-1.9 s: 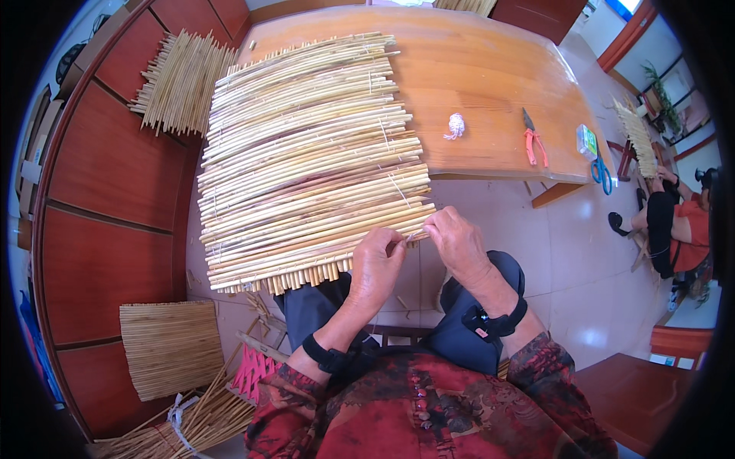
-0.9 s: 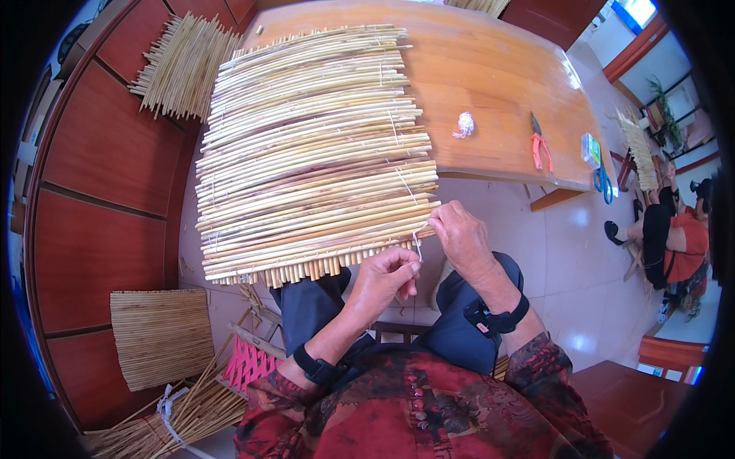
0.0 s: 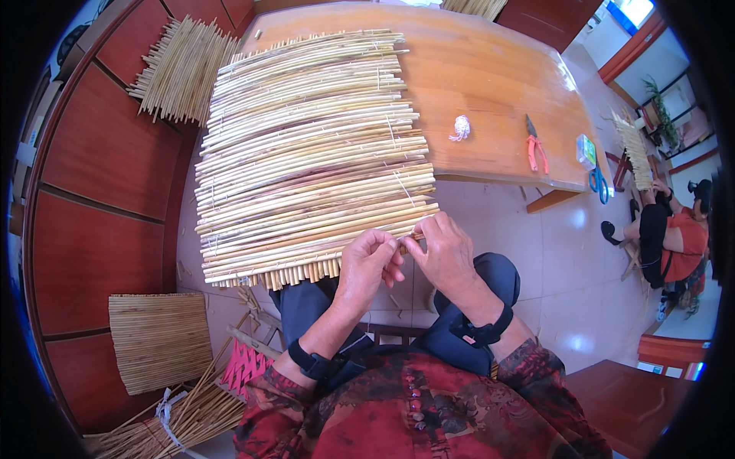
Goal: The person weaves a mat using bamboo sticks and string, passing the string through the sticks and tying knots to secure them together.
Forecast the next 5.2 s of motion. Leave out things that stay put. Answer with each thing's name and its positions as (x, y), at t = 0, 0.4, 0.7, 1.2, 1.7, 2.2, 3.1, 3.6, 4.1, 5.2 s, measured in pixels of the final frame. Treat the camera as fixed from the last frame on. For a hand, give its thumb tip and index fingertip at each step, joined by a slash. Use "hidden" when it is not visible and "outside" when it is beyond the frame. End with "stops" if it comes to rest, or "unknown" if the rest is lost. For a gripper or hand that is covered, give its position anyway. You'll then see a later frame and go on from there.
white string: (401, 240) (402, 241) (402, 243) (407, 247) (406, 248) (404, 243) (399, 247) (392, 249) (406, 240) (387, 247)
left hand: (393, 241)/(397, 246) (389, 250)/(392, 255) (391, 255)/(392, 260) (399, 266)/(398, 268) (397, 265)/(400, 269) (401, 260)/(403, 263) (393, 256)/(397, 263) (368, 270)/(367, 264) (400, 246)/(397, 237) (344, 287)/(349, 284)
right hand: (409, 242)/(422, 234) (419, 239)/(424, 234) (420, 237)/(425, 233) (419, 234)/(424, 230) (423, 231)/(424, 224) (409, 241)/(410, 231) (405, 244)/(407, 238) (431, 235)/(430, 231) (463, 275)/(462, 269) (395, 291)/(389, 293)

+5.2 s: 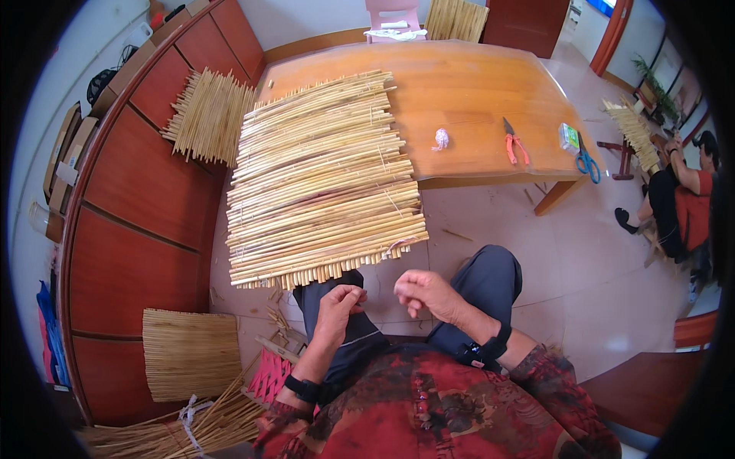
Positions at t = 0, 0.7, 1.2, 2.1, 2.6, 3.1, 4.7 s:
white string: (390, 251) (408, 287) (428, 309) (462, 294) (488, 308) (489, 277) (547, 335)
left hand: (354, 287)/(360, 286) (406, 300)/(415, 304) (381, 285)/(385, 289) (319, 271)/(318, 279) (337, 288)/(340, 293) (325, 240)/(337, 233) (482, 325)/(490, 313)
right hand: (397, 287)/(394, 291) (409, 299)/(397, 290) (479, 319)/(472, 322) (619, 287)/(618, 289) (650, 286)/(652, 288) (645, 291)/(643, 296) unknown

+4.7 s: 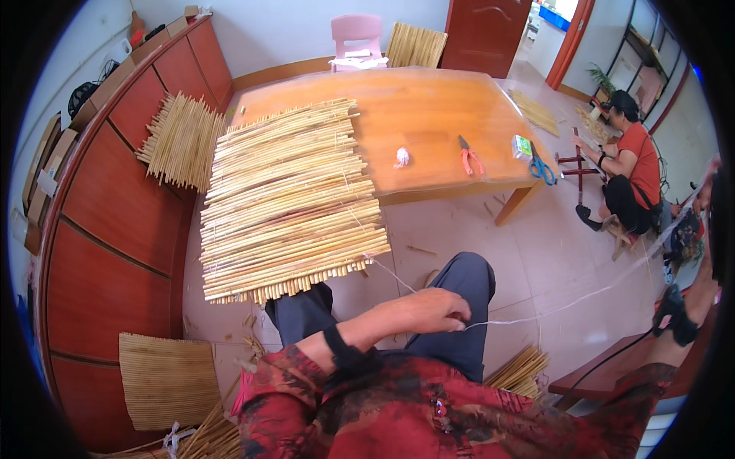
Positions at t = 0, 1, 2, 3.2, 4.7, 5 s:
large bamboo stick mat: (289, 197) (289, 197) (288, 196) (304, 205) (305, 218) (306, 219)
white string: (517, 320) (413, 305) (412, 295) (442, 217) (366, 288) (367, 288)
left hand: (453, 319)/(459, 309) (392, 304)/(398, 301) (330, 258)/(319, 248) (318, 270)/(313, 257) (325, 276)/(346, 276) (326, 276)/(347, 276)

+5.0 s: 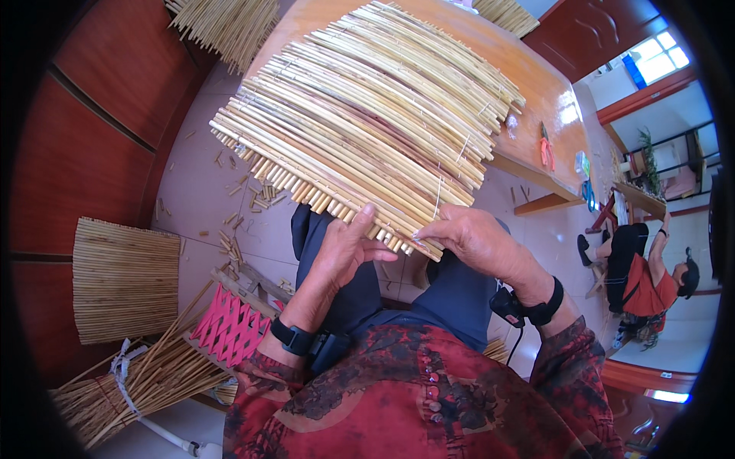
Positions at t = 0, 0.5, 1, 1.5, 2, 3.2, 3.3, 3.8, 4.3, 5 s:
large bamboo stick mat: (367, 124) (364, 120) (350, 117) (344, 126) (339, 124) (334, 123) (335, 122) (334, 122) (338, 117) (344, 97)
left hand: (367, 205)/(385, 212) (372, 207)/(388, 214) (381, 210)/(392, 215) stops
right hand: (437, 238)/(424, 236) (439, 242)/(428, 238) (428, 258)/(431, 254) (446, 248)/(447, 243) (446, 232)/(450, 233) (441, 239)/(442, 238) (440, 237)/(443, 237) (440, 236)/(442, 238) (432, 242)/(434, 240) (436, 238)/(442, 243)

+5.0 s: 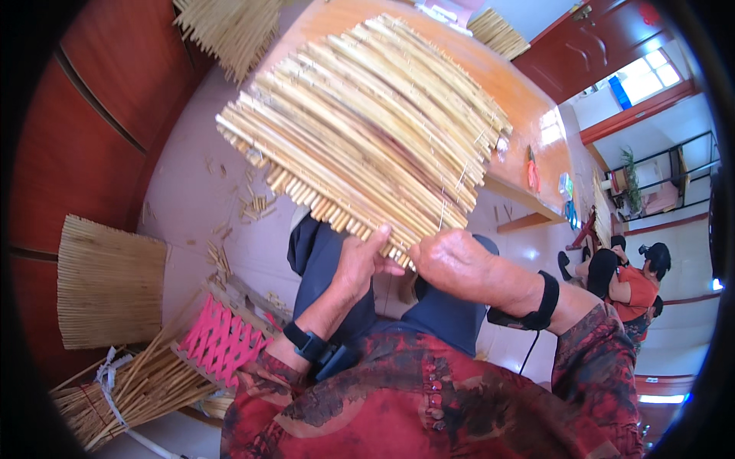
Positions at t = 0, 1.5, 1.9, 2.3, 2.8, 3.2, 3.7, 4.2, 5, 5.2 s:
large bamboo stick mat: (370, 133) (466, 149) (440, 159) (448, 164) (450, 167) (449, 167) (451, 166) (449, 169) (457, 166) (455, 161)
left hand: (384, 234)/(396, 237) (464, 267)/(474, 244) (357, 285)/(365, 291) (388, 266)/(397, 276) (389, 274)/(400, 288) (383, 273)/(390, 286) (390, 246)/(387, 259) (394, 247)/(387, 254) (400, 237)/(395, 246) (397, 239)/(389, 248)
right hand: (436, 262)/(442, 266) (475, 216)/(454, 197) (471, 231)/(451, 219) (436, 258)/(431, 241) (382, 274)/(374, 265) (387, 275)/(380, 260) (392, 271)/(387, 251) (386, 279)/(387, 254) (375, 269)/(377, 248) (384, 265)/(383, 247)

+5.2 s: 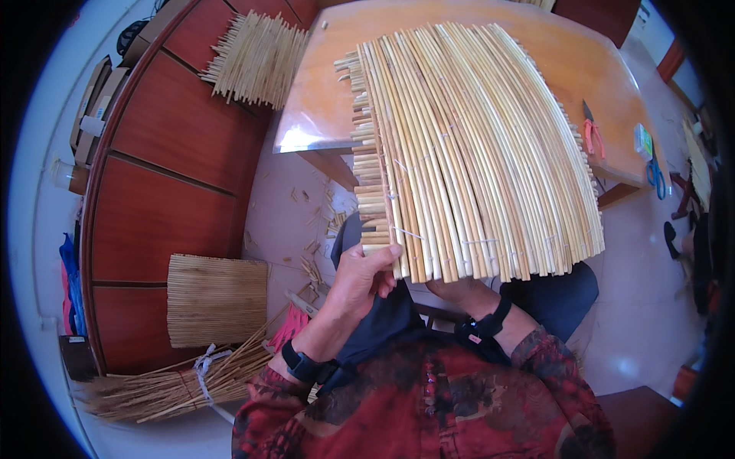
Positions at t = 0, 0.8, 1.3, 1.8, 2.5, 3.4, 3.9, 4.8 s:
large bamboo stick mat: (469, 147) (472, 148) (472, 145) (471, 148) (471, 186) (492, 186) (526, 379) (244, 445)
white string: hidden hidden hidden hidden (420, 262) (440, 292) (363, 396) outside
left hand: (396, 246)/(396, 254) (401, 241)/(403, 245) (404, 248)/(404, 253) (400, 239)/(403, 246) (393, 247)/(405, 253) (422, 248)/(448, 230) (332, 317)/(296, 312) (272, 445)/(240, 431)
right hand: (416, 266)/(411, 249) (421, 266)/(418, 245) (426, 275)/(420, 255) (437, 260)/(437, 235) (414, 260)/(415, 248) (452, 280)/(456, 269) (372, 406)/(387, 401) outside

